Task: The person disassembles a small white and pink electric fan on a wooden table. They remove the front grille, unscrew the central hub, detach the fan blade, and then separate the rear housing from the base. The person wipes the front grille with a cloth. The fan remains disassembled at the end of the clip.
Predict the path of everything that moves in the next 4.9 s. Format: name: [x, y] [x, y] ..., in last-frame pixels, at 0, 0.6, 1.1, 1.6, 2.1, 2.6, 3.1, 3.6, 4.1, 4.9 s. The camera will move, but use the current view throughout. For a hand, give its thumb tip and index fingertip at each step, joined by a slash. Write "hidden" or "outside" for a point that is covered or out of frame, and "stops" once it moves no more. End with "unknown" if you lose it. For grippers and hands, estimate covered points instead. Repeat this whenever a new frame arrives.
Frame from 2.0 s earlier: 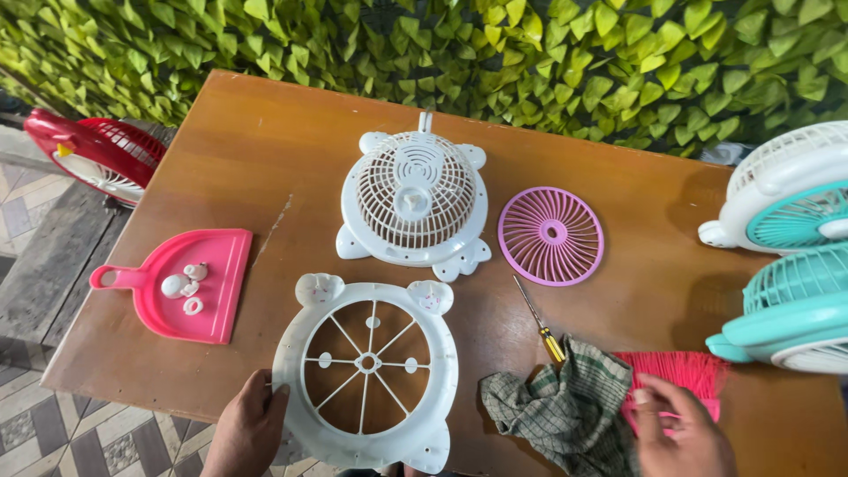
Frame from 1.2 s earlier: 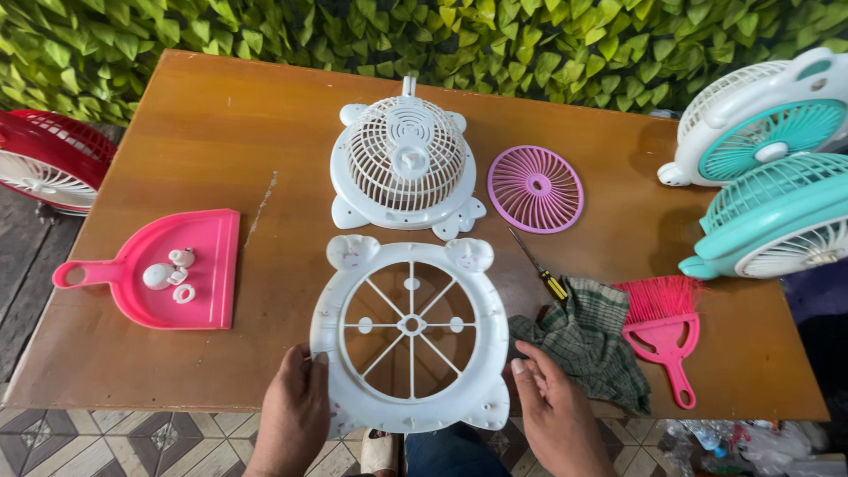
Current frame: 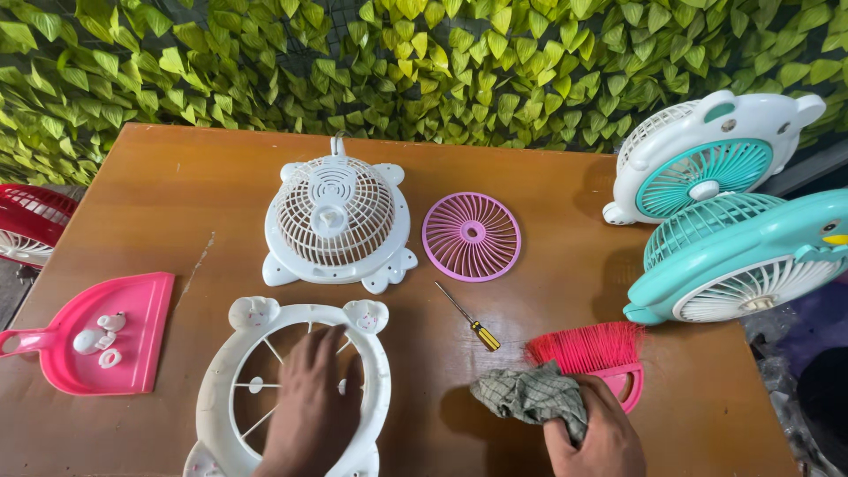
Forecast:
round pink fan grille: [472, 233] [481, 267] [502, 291] [501, 298] [480, 303] [343, 377] [294, 407] [294, 364] [268, 364] [262, 384]
gray-green checked cloth: [533, 395] [591, 385] [593, 406] [529, 321] [565, 308] [310, 363] [232, 385] [179, 448] [291, 383] [249, 442]
left hand: [353, 367]/[338, 330] [503, 344]/[488, 292] [512, 312]/[484, 293] [473, 276]/[457, 263] [434, 282]/[447, 279] [264, 376]/[293, 364] [184, 409]/[218, 383] [171, 405]/[203, 375] [136, 417]/[164, 385] [118, 417]/[157, 387]
right hand: [554, 410]/[562, 385] [615, 409]/[609, 378] [620, 422]/[609, 388] [536, 337]/[541, 323] [578, 324]/[598, 300] [323, 401]/[320, 347] [238, 420]/[229, 369] [201, 461]/[201, 402] [283, 432]/[295, 385] [253, 437]/[271, 397]

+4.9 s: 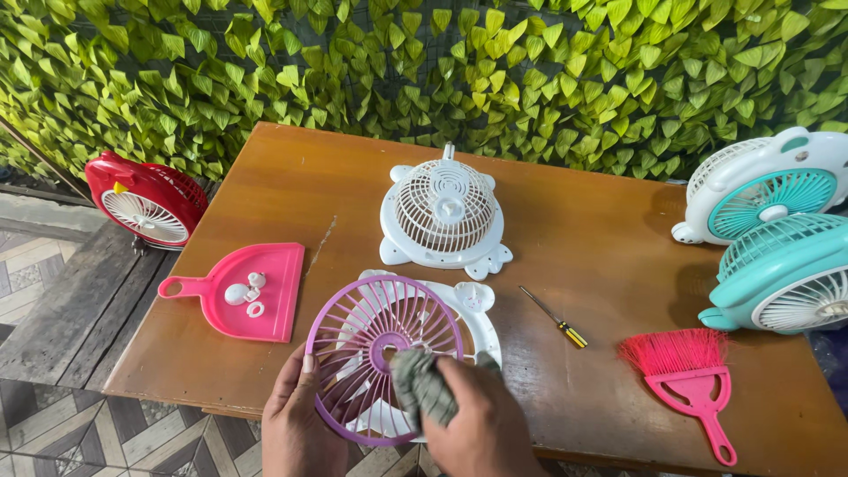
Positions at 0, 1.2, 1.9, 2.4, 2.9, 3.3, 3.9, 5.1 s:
round pink fan grille: [387, 355] [418, 355] [379, 380] [378, 377] [395, 381] [396, 382] [396, 374] [431, 346]
gray-green checked cloth: [424, 384] [510, 327] [433, 339] [423, 397] [476, 373] [455, 374] [555, 331] [588, 374]
yellow and black screwdriver: [559, 323] [559, 323] [559, 323] [559, 323] [559, 323] [559, 323] [559, 323] [472, 410]
left hand: [305, 357]/[327, 337] [418, 430]/[382, 345] [324, 375]/[355, 373] [322, 374]/[349, 377] [343, 383]/[367, 375] [355, 387]/[368, 377] [346, 381]/[363, 367] [388, 360]/[407, 363]
right hand: [427, 380]/[438, 349] [495, 325]/[483, 310] [429, 362]/[442, 337] [396, 428]/[422, 363] [471, 388]/[469, 347] [453, 384]/[451, 347] [544, 335]/[551, 326] [506, 352]/[494, 353]

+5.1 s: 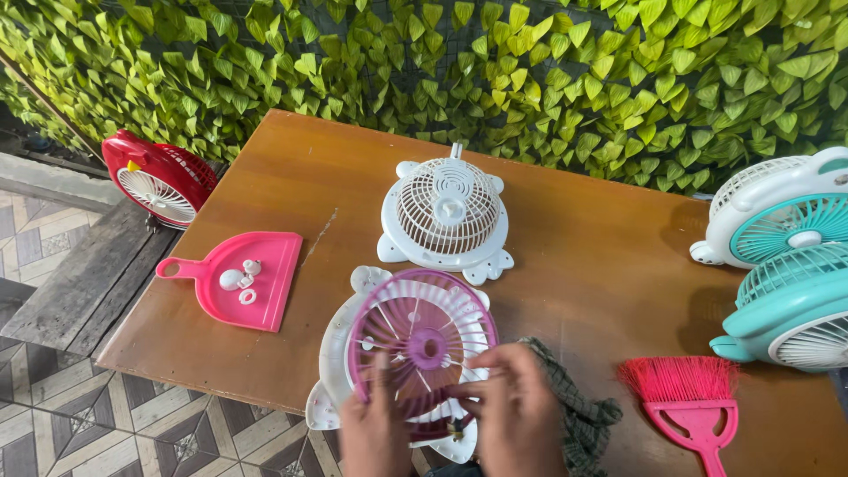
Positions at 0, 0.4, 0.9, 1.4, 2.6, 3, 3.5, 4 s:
round pink fan grille: [424, 351] [447, 321] [384, 286] [374, 294] [386, 342] [379, 344] [388, 354] [387, 358]
yellow and black screwdriver: [454, 424] [442, 404] [431, 385] [544, 348] [465, 380] [481, 401] [442, 412] [454, 401]
left hand: [379, 362]/[399, 365] [426, 361]/[423, 339] [338, 312]/[373, 320] [343, 320]/[359, 301] [370, 382]/[361, 347] [359, 381]/[348, 347] [366, 393]/[353, 357] [365, 397]/[356, 361]
right hand: [496, 368]/[484, 367] [449, 362]/[442, 351] [444, 426]/[451, 392] [530, 389]/[536, 379] [449, 361]/[448, 342] [480, 363]/[484, 349] [450, 371]/[448, 355] [455, 363]/[456, 350]

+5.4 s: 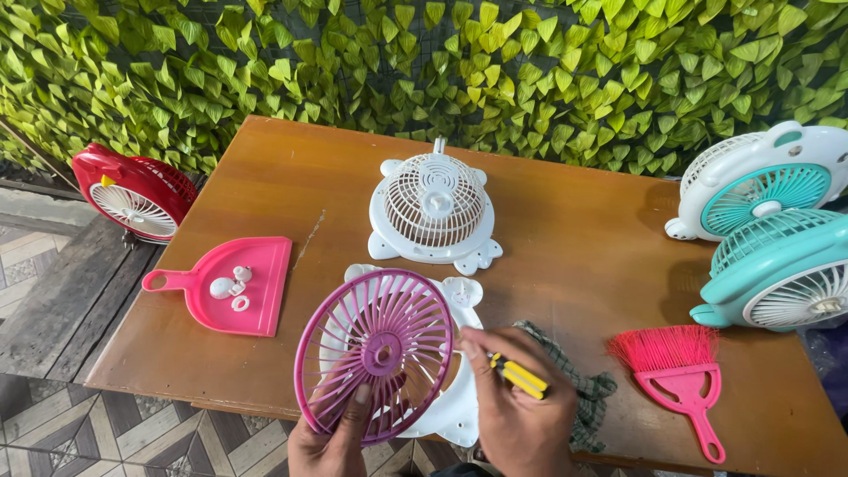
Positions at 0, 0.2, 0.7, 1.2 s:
round pink fan grille: [379, 354] [386, 353] [391, 361] [400, 365]
yellow and black screwdriver: [497, 360] [486, 346] [461, 365] [463, 357]
left hand: [363, 392]/[352, 360] [369, 395]/[361, 359] [373, 393]/[364, 357] [378, 398]/[371, 358]
right hand: [465, 349]/[461, 335] [459, 338]/[458, 323] [440, 353]/[436, 337] [439, 349]/[437, 337]

